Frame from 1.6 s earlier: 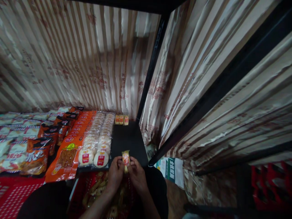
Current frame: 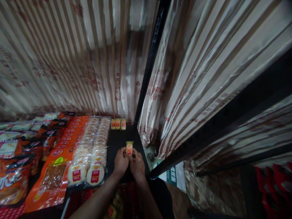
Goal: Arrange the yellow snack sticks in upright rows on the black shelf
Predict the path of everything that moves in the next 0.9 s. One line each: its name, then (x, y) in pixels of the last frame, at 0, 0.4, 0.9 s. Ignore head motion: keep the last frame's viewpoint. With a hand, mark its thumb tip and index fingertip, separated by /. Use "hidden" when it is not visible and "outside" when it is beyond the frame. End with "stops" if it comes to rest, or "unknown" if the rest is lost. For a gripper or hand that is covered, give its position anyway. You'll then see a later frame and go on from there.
yellow snack packet with red label: (130, 148) (130, 143) (132, 137)
left hand: (126, 154)/(128, 149) (127, 148)/(129, 144) (129, 144)/(131, 139)
right hand: (132, 155)/(132, 149) (131, 151)/(132, 143) (131, 145)/(135, 138)

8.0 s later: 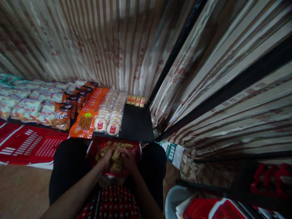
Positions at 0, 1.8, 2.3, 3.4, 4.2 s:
yellow snack packet with red label: hidden (117, 154) (120, 152) (127, 159) (131, 141)
left hand: (117, 147)/(119, 151) (120, 151)/(121, 154) (121, 150)/(122, 152) (123, 160)/(124, 158) (131, 145)/(132, 142)
right hand: (123, 155)/(119, 150) (124, 155)/(121, 149) (125, 153)/(123, 149) (128, 151)/(127, 148) (132, 147)/(131, 141)

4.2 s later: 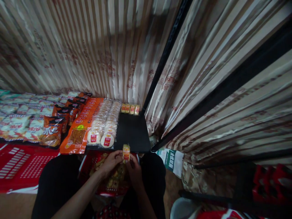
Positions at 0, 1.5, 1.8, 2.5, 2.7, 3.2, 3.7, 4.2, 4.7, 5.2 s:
yellow snack packet with red label: (126, 153) (140, 114) (142, 112) (142, 110) stops
left hand: (125, 158)/(127, 155) (139, 118)/(140, 116) (140, 116)/(141, 114) (140, 116)/(142, 113) (140, 116)/(141, 113) (140, 115)/(141, 113) (137, 112)/(139, 109) (138, 107)/(139, 105) stops
right hand: (127, 160)/(126, 154) (141, 119)/(142, 119) (142, 117)/(143, 117) (142, 117)/(143, 114) (142, 117)/(143, 114) (142, 117)/(143, 113) (141, 118)/(143, 112) stops

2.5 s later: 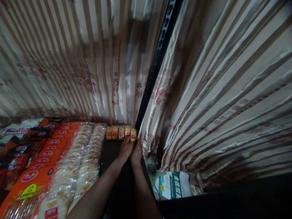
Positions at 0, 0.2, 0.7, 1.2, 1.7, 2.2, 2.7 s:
left hand: (131, 142)/(133, 137) (130, 142)/(132, 136) (131, 141)/(131, 136) (126, 138)/(128, 133) (127, 130)/(128, 125) stops

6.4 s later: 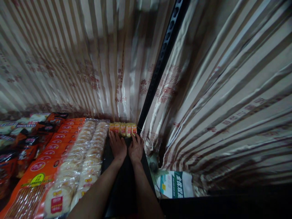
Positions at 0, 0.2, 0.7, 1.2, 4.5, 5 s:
left hand: (121, 139)/(117, 132) (124, 143)/(120, 136) (126, 161)/(126, 152) (123, 213)/(128, 197) outside outside
right hand: (134, 143)/(131, 134) (134, 143)/(131, 136) (132, 154)/(129, 148) (131, 194)/(124, 181) outside outside

